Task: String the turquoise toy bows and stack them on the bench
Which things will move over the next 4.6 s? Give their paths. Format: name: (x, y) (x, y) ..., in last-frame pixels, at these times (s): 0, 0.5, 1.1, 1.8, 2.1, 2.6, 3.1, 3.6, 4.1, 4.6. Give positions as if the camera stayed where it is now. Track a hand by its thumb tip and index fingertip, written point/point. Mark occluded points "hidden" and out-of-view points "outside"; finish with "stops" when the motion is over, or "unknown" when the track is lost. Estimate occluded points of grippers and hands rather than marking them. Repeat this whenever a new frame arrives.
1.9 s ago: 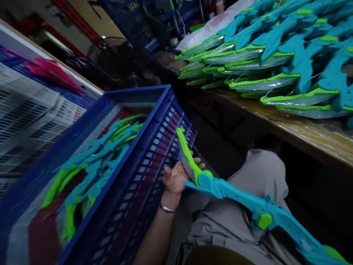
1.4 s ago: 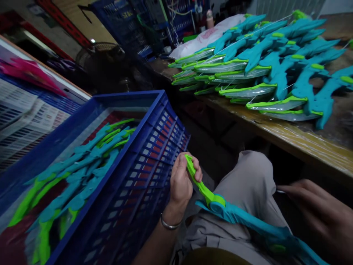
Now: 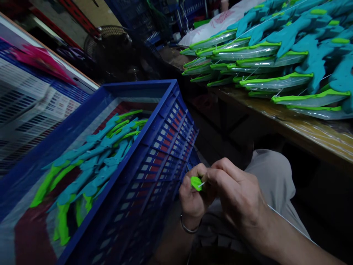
turquoise and green toy bow: (197, 185) (197, 183) (243, 224) (261, 241) (261, 238) (261, 234) (260, 232) (257, 230) (260, 233) (264, 233)
white bowstring: (281, 216) (277, 217) (301, 203) (317, 213) (320, 216) (323, 223) (325, 227) (322, 227) (327, 228) outside
left hand: (187, 174)/(201, 189) (188, 175)/(204, 188) (210, 163)/(217, 159) (218, 163)/(218, 168) (217, 164)/(222, 168) (219, 159)/(223, 169) (223, 161)/(223, 169) (222, 161)/(221, 172) (223, 159)/(222, 172) (230, 162)/(228, 176)
right hand: (219, 181)/(206, 189) (204, 187)/(203, 194) (221, 173)/(215, 175) (225, 168)/(222, 174) (217, 163)/(226, 170) (224, 166)/(224, 174) (227, 161)/(228, 168) (226, 166)/(226, 173) (226, 168)/(227, 167) (257, 188)/(255, 201)

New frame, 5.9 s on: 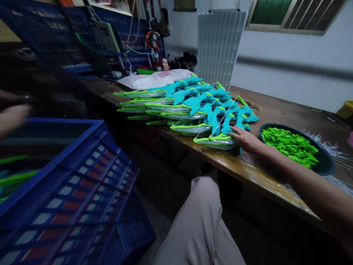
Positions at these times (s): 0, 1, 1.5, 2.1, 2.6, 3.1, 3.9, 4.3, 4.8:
turquoise and green toy bow: hidden hidden hidden (186, 140) (221, 172) (205, 217) (198, 217) (200, 214) (204, 211)
small green plastic cap: hidden hidden hidden hidden (269, 202) (213, 231) (199, 223) (201, 221) (203, 219)
right hand: (236, 139)/(228, 135) (275, 147)/(280, 149) (284, 139)/(288, 149) (285, 152)/(288, 144) (271, 201)/(269, 195) (216, 227)/(216, 230) (203, 217)/(202, 221) (203, 216)/(206, 206) (203, 218)/(204, 205)

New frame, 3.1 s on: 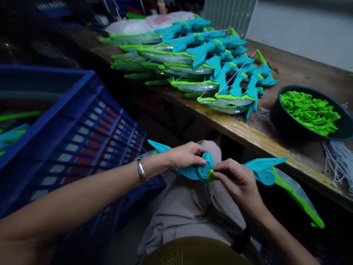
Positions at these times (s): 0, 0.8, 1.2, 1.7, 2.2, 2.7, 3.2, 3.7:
small green plastic cap: (211, 175) (199, 171) (200, 169) (203, 170) (204, 168) (204, 170) stops
left hand: (210, 165)/(209, 165) (200, 164)/(200, 165) (198, 177)/(206, 165) (200, 177)/(208, 162) (202, 176)/(210, 163) (203, 177)/(210, 166) (202, 177)/(210, 163) (201, 177)/(211, 156)
right hand: (214, 173)/(214, 174) (203, 167)/(202, 170) (203, 167)/(206, 159) (202, 169)/(204, 160) (203, 168)/(205, 158) (207, 174)/(202, 166) (205, 171)/(203, 168) (201, 171)/(204, 161)

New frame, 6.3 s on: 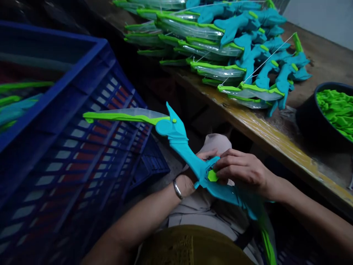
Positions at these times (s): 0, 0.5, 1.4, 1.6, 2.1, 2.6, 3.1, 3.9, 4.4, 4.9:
small green plastic cap: (213, 176) (211, 171) (218, 166) (214, 172) (215, 168) (213, 171) (212, 169) (217, 168) (216, 168) (211, 168)
right hand: (226, 178)/(217, 183) (222, 177)/(214, 175) (218, 178)/(213, 173) (216, 178)/(212, 173) (216, 175)/(214, 171) (216, 177)/(214, 175) (214, 181)/(211, 175) (208, 190)/(213, 178) (205, 189)/(210, 176) (199, 201)/(205, 181)

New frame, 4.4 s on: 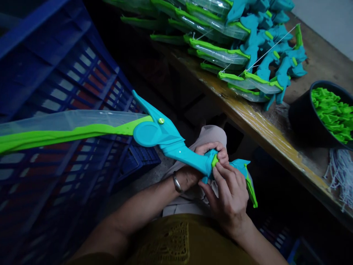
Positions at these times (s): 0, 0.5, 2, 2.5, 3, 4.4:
turquoise and green toy bow: (212, 163) (207, 163) hidden (210, 137) (202, 125) (191, 110)
small green plastic cap: hidden hidden hidden (206, 136) (199, 110) (179, 83)
white bowstring: hidden hidden (325, 162) (333, 156) (293, 172) (265, 163)
left hand: (219, 144)/(217, 150) (218, 143)/(210, 148) unknown
right hand: (203, 180)/(209, 168) (199, 193)/(204, 174) (318, 169)/(314, 169) (323, 159)/(326, 161) (298, 161)/(290, 158) (311, 153)/(303, 150)

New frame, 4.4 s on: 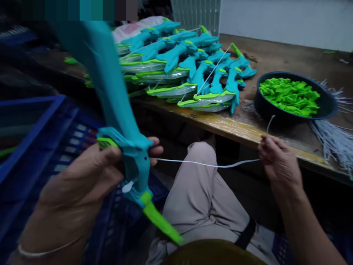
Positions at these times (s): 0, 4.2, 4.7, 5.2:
turquoise and green toy bow: (128, 153) (172, 165) (195, 192) (188, 205)
small green plastic cap: (108, 143) (170, 170) (194, 198) hidden
white bowstring: (215, 166) hidden hidden (200, 167)
left hand: (123, 146)/(137, 140) (95, 153)/(131, 144) (98, 157)/(111, 157) (68, 168)/(114, 164)

